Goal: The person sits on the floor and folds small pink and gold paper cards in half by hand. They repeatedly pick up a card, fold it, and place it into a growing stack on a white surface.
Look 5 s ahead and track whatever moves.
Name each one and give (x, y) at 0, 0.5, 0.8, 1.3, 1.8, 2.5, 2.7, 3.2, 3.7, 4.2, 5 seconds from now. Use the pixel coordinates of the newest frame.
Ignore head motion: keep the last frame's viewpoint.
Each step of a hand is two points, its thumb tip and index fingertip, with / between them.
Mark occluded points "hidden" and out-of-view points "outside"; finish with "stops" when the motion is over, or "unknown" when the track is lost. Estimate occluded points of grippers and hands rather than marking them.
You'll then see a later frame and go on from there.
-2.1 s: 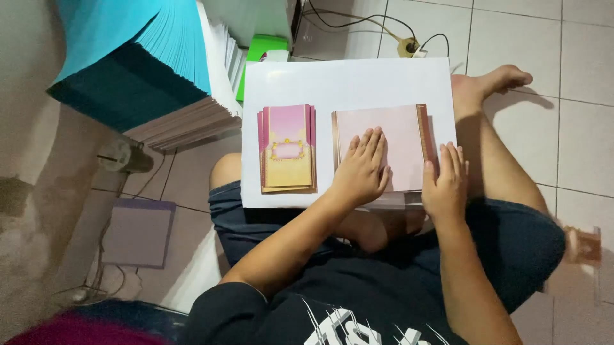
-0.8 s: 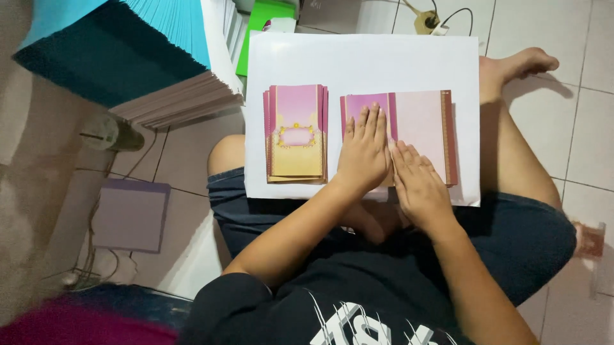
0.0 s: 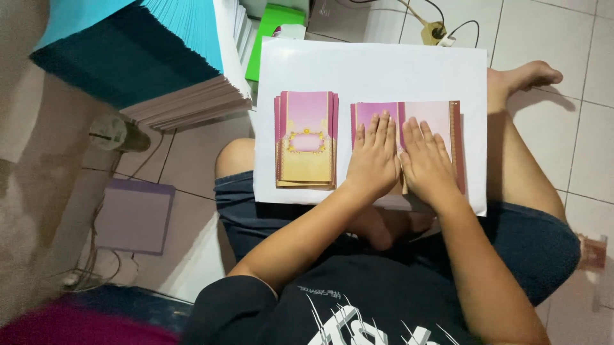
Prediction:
pink and gold paper card: (378, 147) (377, 146) (369, 161) (309, 133) stops
pink and gold paper card: (428, 146) (428, 146) (428, 146) (428, 146) (428, 146) (424, 150) (408, 150) (393, 151) (395, 150) (399, 153) (400, 150)
left hand: (394, 155)/(393, 122) (418, 198)/(416, 154) (387, 199)/(406, 177) (339, 166)/(341, 145) (414, 166)/(420, 135) (412, 165)/(409, 130) (401, 166)/(407, 131) (397, 145)/(400, 120) (385, 127)/(403, 131) (389, 132)/(394, 158) (391, 133)/(396, 158)
right hand: (401, 155)/(403, 126) (426, 150)/(434, 125) (427, 149)/(433, 123) (428, 151)/(435, 125) (426, 151)/(435, 124) (448, 153)/(467, 133) (454, 159)/(431, 134) (402, 171)/(403, 141) (399, 171)/(404, 141) (391, 178)/(421, 133) (414, 160)/(441, 127)

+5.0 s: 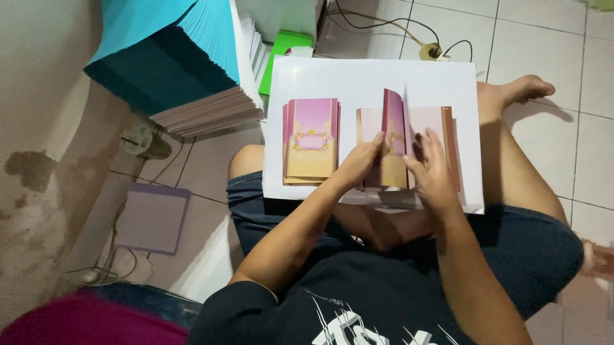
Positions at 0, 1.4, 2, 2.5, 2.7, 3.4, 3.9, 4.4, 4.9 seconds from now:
pink and gold paper card: (390, 144) (372, 152) (371, 152) (373, 172) (370, 177) (311, 140) stops
pink and gold paper card: hidden (410, 148) (410, 148) (410, 148) (410, 148) (410, 148) (410, 148) (411, 145) (392, 145)
left hand: (385, 134)/(392, 159) (390, 154)/(382, 129) (389, 154)/(380, 129) (403, 224)/(396, 164) (378, 204)/(391, 182) (338, 184)/(325, 149) (408, 176)/(407, 146) (408, 178)/(405, 145) (412, 158)/(407, 149)
right hand: (404, 155)/(430, 128) (398, 153)/(386, 126) (396, 144)/(387, 118) (411, 173)/(406, 148) (409, 173)/(404, 147) (411, 173)/(407, 147) (411, 173)/(413, 144) (454, 167)/(462, 144) (399, 189)/(407, 156)

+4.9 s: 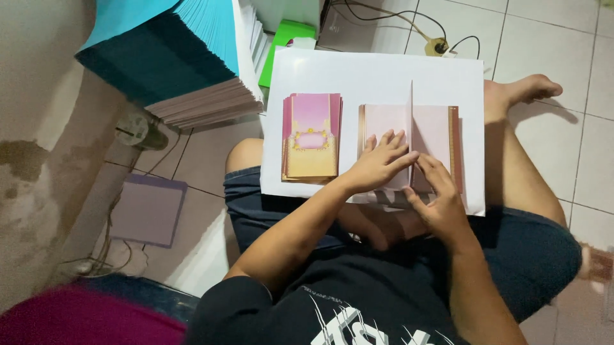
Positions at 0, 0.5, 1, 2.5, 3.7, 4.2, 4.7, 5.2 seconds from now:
pink and gold paper card: (398, 144) (400, 143) (384, 146) (382, 149) (316, 139) stops
pink and gold paper card: hidden (433, 146) (433, 146) (433, 146) (433, 146) (438, 145) (416, 143) (407, 143)
left hand: (417, 157)/(412, 147) (398, 161)/(408, 156) (381, 144)/(384, 101) (398, 158)/(393, 131) (413, 166)/(417, 138) (411, 169)/(411, 141) (408, 147)/(416, 147) (399, 144)/(411, 138)
right hand: (402, 189)/(412, 155) (445, 173)/(475, 144) (398, 171)/(402, 142) (407, 165)/(417, 139) (418, 162)/(416, 141) (450, 167)/(470, 146) (414, 190)/(432, 144) (468, 183)/(492, 145)

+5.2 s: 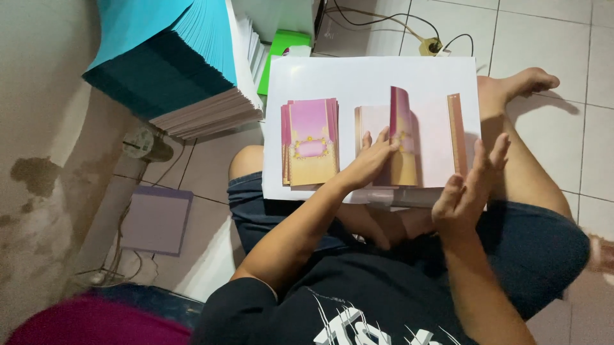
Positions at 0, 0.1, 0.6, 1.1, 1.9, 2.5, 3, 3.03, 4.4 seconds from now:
pink and gold paper card: (395, 143) (391, 144) (378, 147) (376, 148) (377, 147) (378, 149) (367, 165) (365, 164) (314, 140)
left hand: (395, 144)/(406, 138) (384, 155)/(393, 153) (391, 152)/(387, 127) (389, 154)/(386, 128) (389, 152)/(386, 126) (389, 154)/(385, 130) (385, 198)/(398, 177) (379, 192)/(393, 171) (408, 165)/(408, 135)
right hand: (459, 179)/(481, 141) (426, 166)/(425, 140) (398, 174)/(400, 146) (392, 143)/(396, 116) (398, 169)/(401, 141) (402, 161)/(407, 135) (419, 148)/(407, 132) (419, 148)/(407, 132) (417, 158)/(411, 136)

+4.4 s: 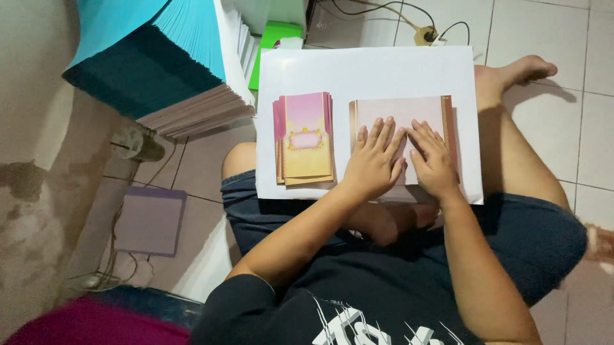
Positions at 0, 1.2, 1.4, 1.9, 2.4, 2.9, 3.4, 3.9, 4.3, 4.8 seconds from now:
pink and gold paper card: (402, 141) (383, 138) (385, 140) (381, 136) (373, 143) (373, 141) (375, 143) (376, 144) (352, 159) (270, 125)
left hand: (403, 160)/(403, 129) (382, 138)/(391, 130) (385, 137)/(388, 129) (381, 149)/(388, 144) (385, 145)/(384, 117) (386, 145)/(383, 116) (384, 144)/(384, 117) (396, 157)/(402, 129) (359, 176)/(372, 158) (284, 155)/(293, 132)
right hand: (412, 152)/(405, 130) (412, 178)/(401, 153) (409, 178)/(405, 152) (394, 189)/(400, 151) (394, 176)/(395, 148) (391, 148)/(393, 118) (401, 128)/(397, 102) (405, 171)/(407, 146) (409, 171)/(407, 144) (381, 170)/(379, 147)

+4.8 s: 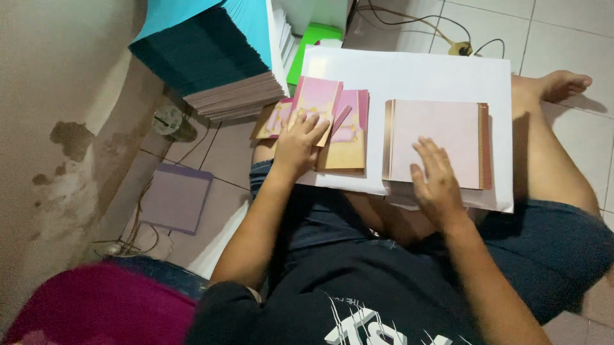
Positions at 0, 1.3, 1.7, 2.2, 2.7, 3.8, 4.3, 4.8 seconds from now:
pink and gold paper card: (313, 111) (313, 106) (304, 120) (312, 96) hidden hidden hidden hidden
stack of folded pink and gold cards: (331, 132) (324, 125) (305, 132) (314, 103) (347, 126) (358, 136) (345, 136) (330, 130)
left hand: (318, 144)/(331, 122) (310, 126)/(292, 120) (303, 132)/(289, 135) (304, 116)/(294, 112) (337, 126)/(306, 89) (325, 132)/(286, 97) (318, 141)/(314, 127) (305, 138)/(299, 122)
right hand: (414, 166)/(413, 144) (341, 128)/(367, 104) (322, 125)/(328, 107) (334, 127)/(334, 110) (359, 135)/(362, 115) (376, 137)/(367, 133) (333, 139)/(329, 126) (316, 133)/(311, 113)

